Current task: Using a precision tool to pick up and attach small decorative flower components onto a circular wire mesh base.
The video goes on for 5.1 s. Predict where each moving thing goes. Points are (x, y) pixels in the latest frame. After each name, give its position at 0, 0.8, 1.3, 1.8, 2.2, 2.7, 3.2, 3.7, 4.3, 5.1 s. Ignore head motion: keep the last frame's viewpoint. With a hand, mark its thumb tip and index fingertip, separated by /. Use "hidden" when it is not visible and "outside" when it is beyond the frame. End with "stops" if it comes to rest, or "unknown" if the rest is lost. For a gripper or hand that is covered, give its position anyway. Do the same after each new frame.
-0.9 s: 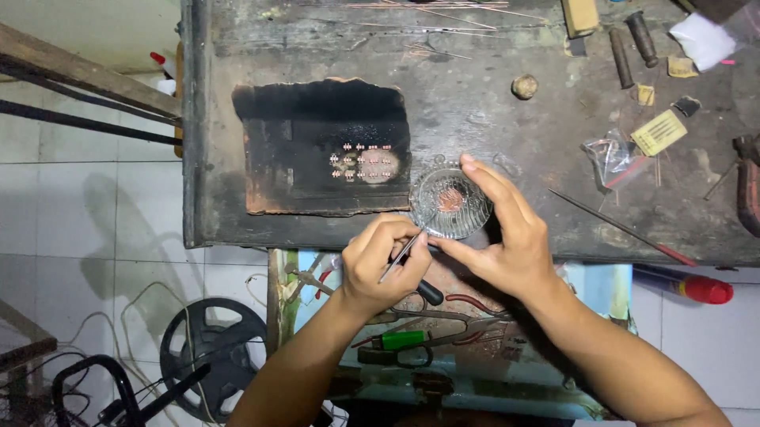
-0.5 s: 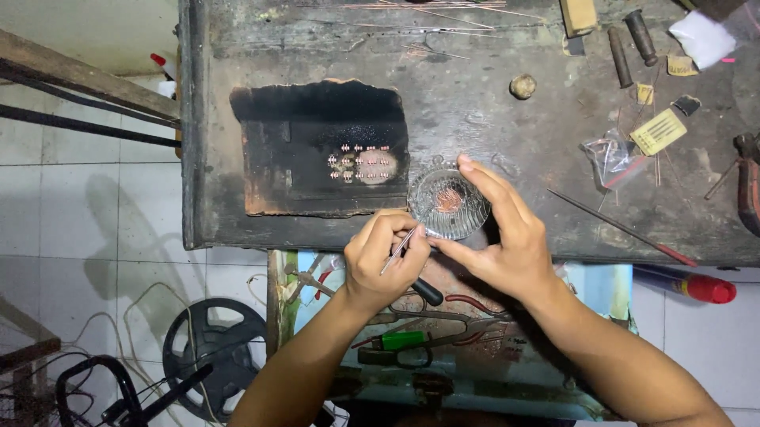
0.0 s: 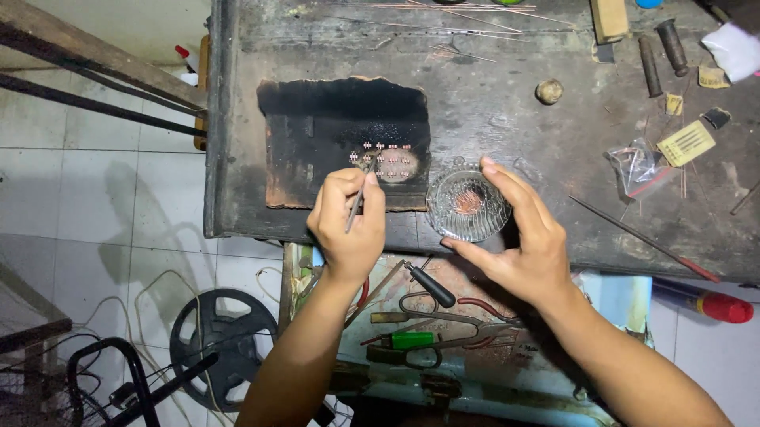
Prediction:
thin metal tweezers: (360, 196) (387, 244) (423, 242) (424, 254) (426, 250) (430, 243) (425, 251) (400, 253) (371, 186) (372, 188)
left hand: (368, 178)/(362, 190) (408, 221)/(398, 221) (437, 229)/(428, 233) (443, 233)/(432, 236) (444, 231)/(434, 232) (444, 229)/(434, 230) (444, 231)/(435, 233) (425, 227)/(413, 226) (379, 174)/(371, 176) (380, 175)/(373, 179)

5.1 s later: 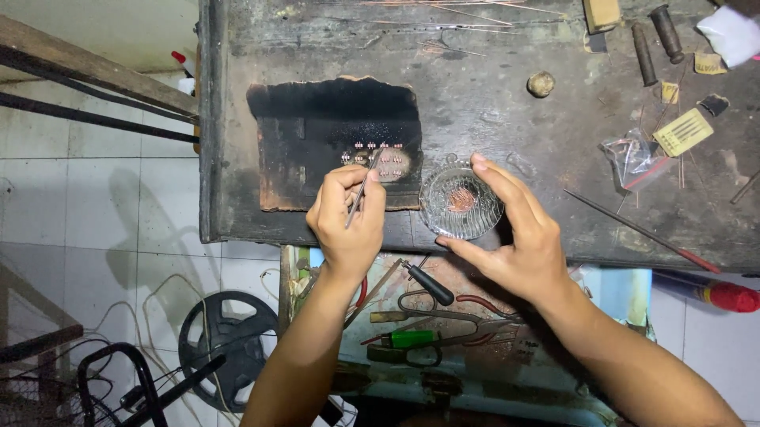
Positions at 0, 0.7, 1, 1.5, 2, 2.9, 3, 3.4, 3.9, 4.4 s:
thin metal tweezers: (363, 189) (384, 250) (411, 250) (421, 239) (422, 242) (364, 193) (368, 190) (377, 189) stops
left hand: (371, 175)/(364, 179) (407, 227)/(397, 229) (430, 232)/(424, 233) (434, 229)/(427, 229) (438, 227)/(429, 229) (372, 178)/(368, 181) (375, 177)/(369, 180) (384, 176)/(379, 181) stops

